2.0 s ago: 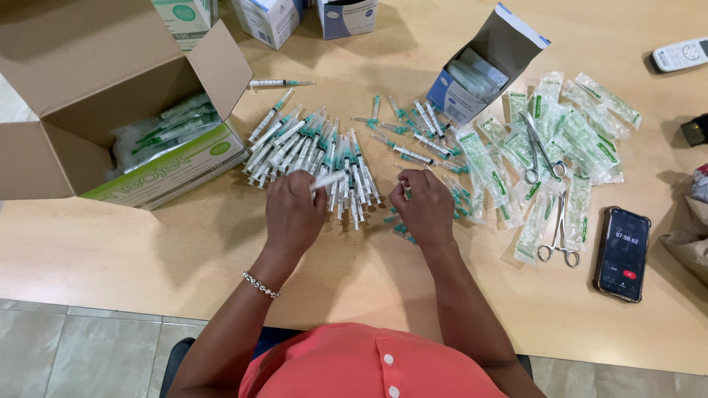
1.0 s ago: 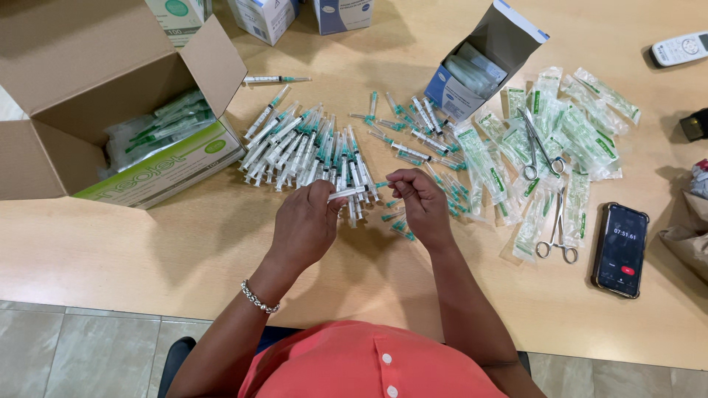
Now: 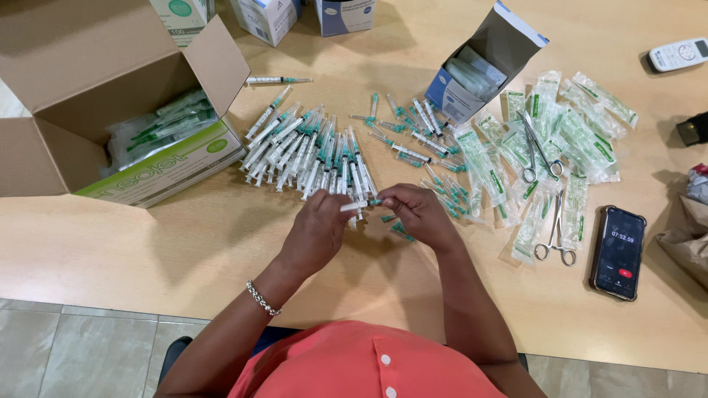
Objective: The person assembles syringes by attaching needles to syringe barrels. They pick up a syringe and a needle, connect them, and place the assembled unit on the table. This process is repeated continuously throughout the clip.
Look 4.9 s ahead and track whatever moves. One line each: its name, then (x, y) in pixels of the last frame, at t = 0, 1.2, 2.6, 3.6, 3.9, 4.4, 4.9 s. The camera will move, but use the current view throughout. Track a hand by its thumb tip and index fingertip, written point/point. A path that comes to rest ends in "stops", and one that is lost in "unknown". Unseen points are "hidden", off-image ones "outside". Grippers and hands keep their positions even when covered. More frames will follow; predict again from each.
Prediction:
clear plastic syringe: (410, 154) (407, 163) (373, 190) hidden hidden hidden hidden
left hand: (355, 210)/(348, 204) (357, 189)/(350, 173) (371, 200)/(363, 187) (319, 196)/(327, 171) (345, 177)/(348, 163) (351, 183)/(346, 171) (364, 200)/(357, 176)
right hand: (384, 195)/(377, 200) (409, 174)/(419, 172) (410, 181)/(405, 177) (416, 176)/(414, 166) (432, 169)/(431, 166) (446, 158)/(449, 148) (419, 165)/(421, 161)

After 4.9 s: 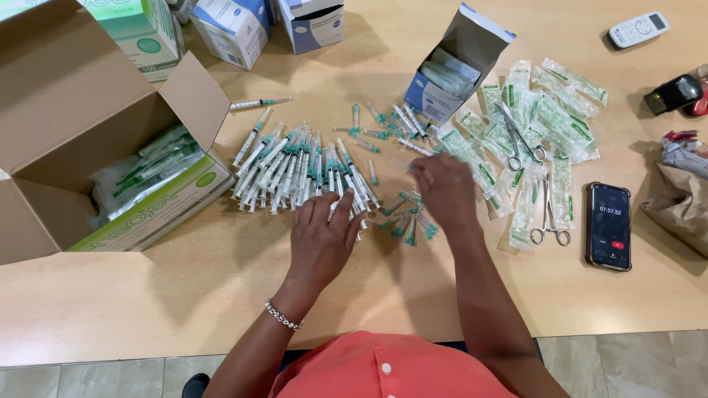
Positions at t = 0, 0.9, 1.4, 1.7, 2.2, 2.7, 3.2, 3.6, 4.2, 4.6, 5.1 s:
clear plastic syringe: (416, 147) (418, 165) (397, 190) (396, 189) (375, 211) (365, 225) (375, 181) (372, 183) (377, 181) hidden hidden
capped green needle: hidden (352, 209) (359, 210) (360, 210) (352, 219) (342, 228) hidden hidden hidden hidden hidden
clear plastic syringe: (415, 122) (415, 122) (415, 122) (415, 122) (415, 122) (415, 122) (415, 122) (415, 122) (412, 118) (336, 182) (303, 171)
left hand: (360, 213)/(351, 191) (345, 218)/(350, 207) (352, 216)/(358, 213) (352, 217)/(357, 211) (344, 223)/(343, 224) (327, 234)/(329, 225) (333, 213)/(324, 195) (328, 219)/(326, 208) (332, 181)/(335, 172) (332, 190)/(329, 168) (299, 180)/(295, 167)
right hand: (408, 170)/(409, 166) (411, 171)/(413, 162) (394, 195)/(407, 179) (393, 195)/(406, 179) (375, 214)/(374, 207) (363, 223)/(354, 222) (379, 194)/(374, 171) (366, 193)/(362, 171) (417, 133)/(425, 128) (343, 185)/(345, 176) (344, 127)/(346, 122)

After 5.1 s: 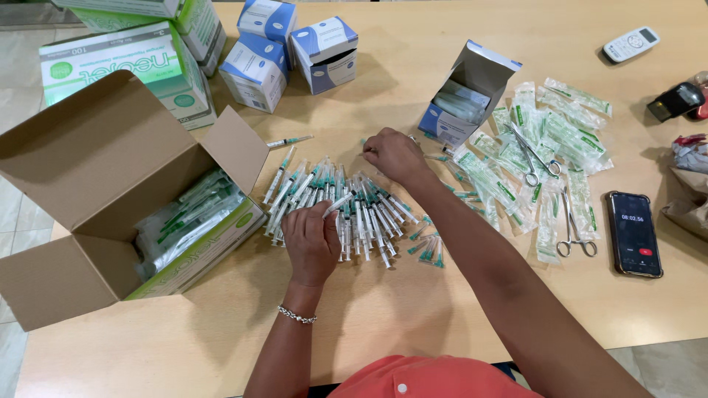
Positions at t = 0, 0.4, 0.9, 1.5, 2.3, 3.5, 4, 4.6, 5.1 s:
clear plastic syringe: (337, 205) (335, 205) (331, 204) (338, 206) (354, 224) hidden hidden hidden hidden
capped green needle: (365, 142) (367, 154) (368, 180) (366, 187) (385, 215) hidden hidden hidden hidden
clear plastic syringe: hidden hidden hidden hidden hidden hidden hidden (351, 237) (368, 221)
capped green needle: hidden hidden hidden hidden hidden hidden (452, 152) (446, 159) (400, 212)
left hand: (334, 213)/(330, 201) (333, 212)/(329, 201) (329, 213)/(327, 202) (333, 214)/(332, 205) (359, 222)/(361, 215) (325, 210)/(320, 197) (338, 215)/(340, 207) (363, 227)/(361, 211) (363, 230)/(372, 211)
right hand: (366, 158)/(367, 153) (370, 159)/(374, 154) (380, 169)/(380, 166) (377, 177)/(379, 173) (382, 212)/(382, 206) (372, 161)/(374, 152) (453, 156)/(458, 151) (440, 168)/(446, 157) (401, 220)/(396, 206)

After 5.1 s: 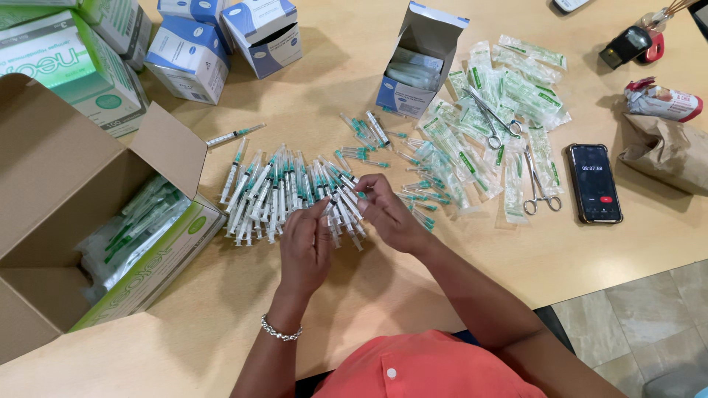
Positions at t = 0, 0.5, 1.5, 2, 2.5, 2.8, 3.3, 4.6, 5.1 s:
clear plastic syringe: (326, 209) (335, 222) (332, 227) (344, 227) (354, 235) (337, 219) hidden hidden hidden
capped green needle: (360, 195) (361, 208) (350, 213) (351, 209) (351, 204) (351, 202) hidden hidden hidden
clear plastic syringe: (377, 127) (377, 127) (377, 127) (377, 127) (377, 127) (377, 127) (377, 127) (317, 206) (317, 207)
left hand: (322, 219)/(329, 198) (337, 225)/(340, 209) (339, 225)/(338, 211) (347, 231)/(345, 217) (370, 244)/(354, 224) (346, 230)/(339, 207) (339, 227)/(320, 202) (311, 214)/(307, 191) (313, 215)/(307, 192)
right hand: (362, 203)/(355, 189) (364, 206)/(357, 203) (354, 209)/(350, 209) (353, 218)/(352, 220) (365, 223)/(370, 230) (358, 190)/(355, 185) (334, 169)/(332, 160) (371, 160)/(372, 156) (339, 160)/(344, 151)

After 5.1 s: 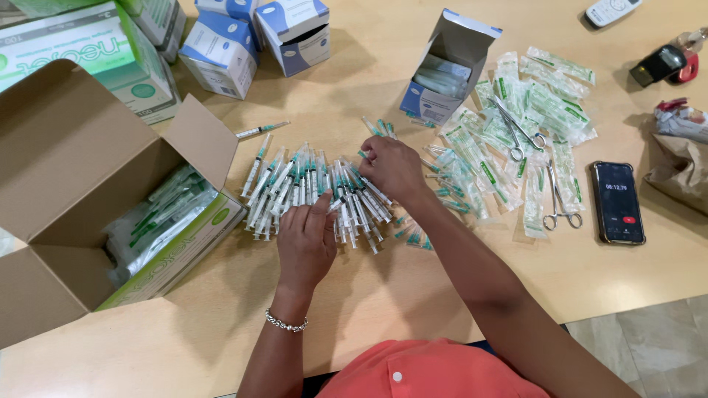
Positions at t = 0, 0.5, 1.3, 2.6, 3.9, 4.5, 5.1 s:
clear plastic syringe: (334, 206) (337, 203) (338, 205) (386, 250) hidden hidden hidden
capped green needle: (364, 155) (351, 190) (350, 192) (404, 242) hidden hidden hidden
left hand: (334, 214)/(331, 190) (336, 211)/(335, 190) (340, 213)/(340, 191) (388, 257)/(390, 258) (363, 223)/(323, 188) (323, 223)/(305, 188) (346, 265)/(324, 205)
right hand: (361, 160)/(366, 152) (355, 184)/(347, 183) (359, 193)/(353, 190) (405, 242)/(397, 239) (357, 202)/(366, 168) (368, 197)/(375, 177) (336, 215)/(355, 174)

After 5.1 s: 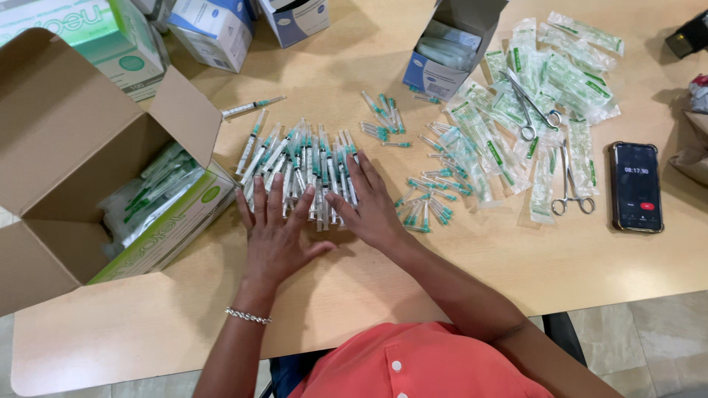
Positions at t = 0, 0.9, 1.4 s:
pile of assembled syringes: (301, 170) (284, 138) (280, 137)
left hand: (339, 248)/(315, 187) (332, 202)/(298, 133) (238, 175)/(235, 144)
right hand: (328, 197)/(350, 155) (312, 155)/(328, 119) (307, 153)/(327, 117)

